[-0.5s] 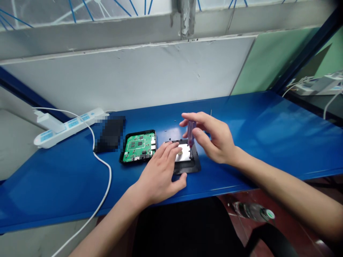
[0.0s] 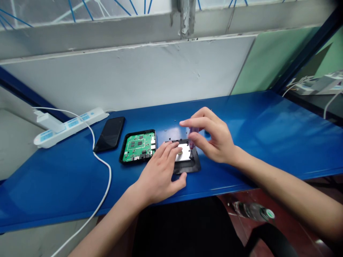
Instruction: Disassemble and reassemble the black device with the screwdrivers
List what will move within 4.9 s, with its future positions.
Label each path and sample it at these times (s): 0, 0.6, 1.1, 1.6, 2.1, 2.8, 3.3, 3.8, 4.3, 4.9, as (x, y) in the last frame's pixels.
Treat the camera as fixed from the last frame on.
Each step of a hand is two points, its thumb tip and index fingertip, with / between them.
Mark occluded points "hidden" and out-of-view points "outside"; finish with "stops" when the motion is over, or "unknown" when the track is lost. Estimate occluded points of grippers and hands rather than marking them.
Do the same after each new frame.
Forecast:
screwdriver with translucent purple handle and red collar: (191, 138) (191, 137) (190, 137) (191, 136) (192, 137) (193, 138) (191, 138) (191, 141) (193, 139) (183, 126)
right hand: (189, 136)/(180, 126) (187, 135)/(181, 119) (195, 130)/(179, 115) (194, 130)/(179, 120) (184, 140)/(183, 124) (185, 140)/(186, 126) (197, 130)/(182, 124) (188, 136)/(186, 129) (187, 135)/(187, 127) (189, 124)/(192, 115)

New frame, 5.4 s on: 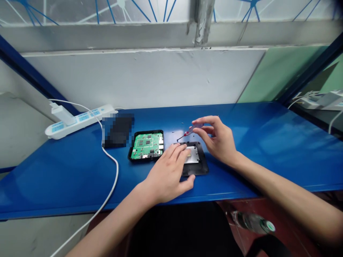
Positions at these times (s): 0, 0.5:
screwdriver with translucent purple handle and red collar: (191, 130) (198, 127)
left hand: (193, 175)/(193, 153) (182, 170)/(178, 149)
right hand: (196, 130)/(197, 124) (205, 121)/(208, 113)

